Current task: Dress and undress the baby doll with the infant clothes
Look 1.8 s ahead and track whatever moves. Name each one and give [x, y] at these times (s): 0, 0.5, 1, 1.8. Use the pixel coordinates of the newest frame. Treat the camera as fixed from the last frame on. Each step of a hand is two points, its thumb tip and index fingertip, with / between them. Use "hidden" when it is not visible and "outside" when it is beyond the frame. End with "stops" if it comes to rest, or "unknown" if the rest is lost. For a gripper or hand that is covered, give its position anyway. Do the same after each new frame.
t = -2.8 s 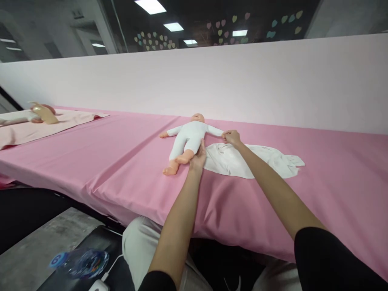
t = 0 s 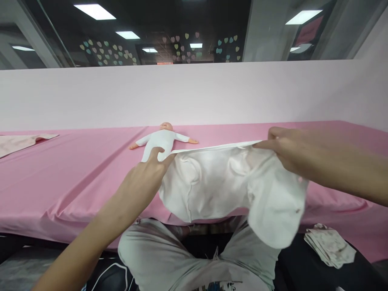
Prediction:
white infant shirt with faint print: [224, 184] [240, 219] [256, 253] [226, 246]

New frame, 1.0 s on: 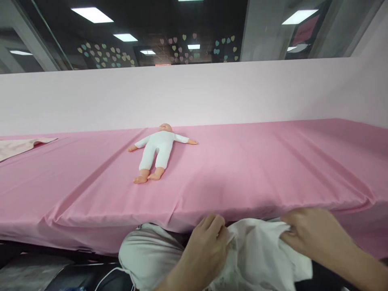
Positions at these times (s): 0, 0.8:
white infant shirt with faint print: [258, 255] [227, 249]
left hand: [221, 241]/[225, 245] [232, 242]/[224, 245]
right hand: [286, 227]/[291, 237] [235, 242]/[231, 232]

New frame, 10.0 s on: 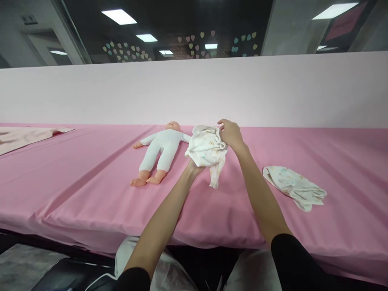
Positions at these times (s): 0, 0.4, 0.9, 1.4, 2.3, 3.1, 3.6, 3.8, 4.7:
cream infant shirt with orange print and label: [207, 150] [211, 154] [237, 153] [223, 156] [241, 135] [225, 164] [227, 167] [228, 171] [227, 172]
left hand: [196, 146]/[215, 154] [204, 149]/[206, 149] [212, 147]/[208, 140] [192, 151]/[192, 146] [226, 163]/[223, 155] [213, 151]/[211, 143] [217, 150]/[218, 149] [217, 151]/[218, 150] [220, 158]/[216, 146]
right hand: [220, 131]/[217, 126] [224, 135]/[219, 134] [234, 113]/[233, 117] [247, 130]/[236, 126] [248, 105]/[244, 102] [217, 141]/[210, 139] [232, 129]/[227, 125] [215, 149]/[208, 146] [225, 156]/[217, 153]

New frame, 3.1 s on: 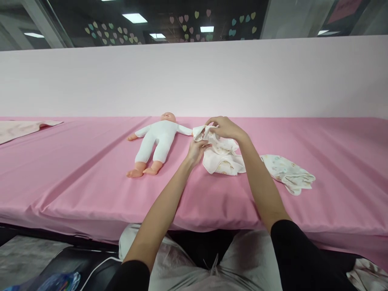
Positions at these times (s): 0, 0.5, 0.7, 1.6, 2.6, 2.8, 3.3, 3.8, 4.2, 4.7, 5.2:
cream infant shirt with orange print and label: [220, 154] [222, 156] [223, 159] [222, 160] [222, 158] [222, 158] [222, 159] [222, 159] [224, 156] [225, 151] [220, 137]
left hand: [208, 141]/[206, 133] [212, 139]/[214, 139] [212, 141]/[213, 140] [215, 147]/[212, 135] [215, 147]/[213, 141] [216, 147]/[216, 145] [217, 146]/[216, 147] [216, 142]/[216, 144] [219, 151]/[217, 144] [208, 147]/[208, 145] [194, 116]/[194, 117]
right hand: [212, 130]/[205, 128] [227, 118]/[222, 114] [209, 138]/[203, 135] [220, 145]/[212, 143] [223, 135]/[219, 135] [219, 134]/[216, 135] [216, 141]/[218, 141] [217, 139]/[216, 138] [234, 134]/[225, 129] [255, 125]/[246, 122] [277, 96]/[277, 93]

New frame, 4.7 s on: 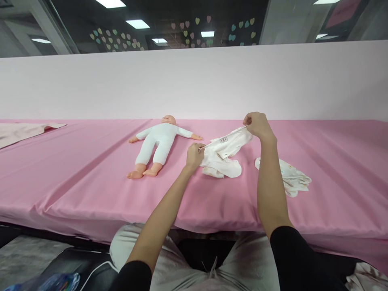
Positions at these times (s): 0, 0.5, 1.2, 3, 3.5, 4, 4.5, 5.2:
baby doll with white cloth body: [163, 133] [163, 133] [163, 133] [197, 129] [211, 140] [209, 139] [213, 144] [214, 141]
cream infant shirt with orange print and label: [224, 154] [218, 140] [215, 180] [211, 154] [211, 154] [211, 154] [211, 154] [195, 151]
left hand: [207, 150]/[207, 147] [193, 120]/[193, 120] [186, 140]/[184, 145] [191, 128]/[185, 123] [206, 142]/[197, 137] [201, 141]/[198, 135] [154, 109]/[155, 104] [185, 144]/[184, 144]
right hand: [252, 129]/[244, 126] [272, 101]/[272, 98] [247, 139]/[249, 144] [205, 127]/[205, 131] [219, 142]/[218, 144] [214, 139]/[216, 128] [184, 144]/[182, 139] [194, 122]/[196, 119]

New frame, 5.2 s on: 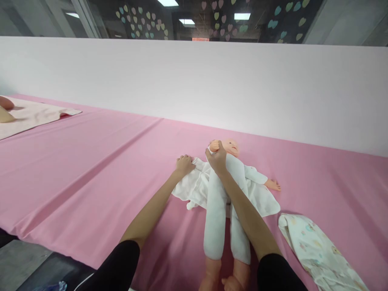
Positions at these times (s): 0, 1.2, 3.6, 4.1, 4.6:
baby doll with white cloth body: [229, 179] [228, 180] [220, 181] [220, 178] [213, 178]
cream infant shirt with orange print and label: [203, 188] [239, 198] [211, 181] [209, 180] [205, 179]
left hand: [193, 165]/[191, 163] [201, 161]/[208, 155] [252, 182]/[257, 168] [247, 165]/[257, 153] [237, 163]/[252, 157]
right hand: [208, 149]/[211, 145] [197, 162]/[196, 154] [261, 168]/[258, 171] [245, 166]/[246, 164] [257, 165]/[255, 164]

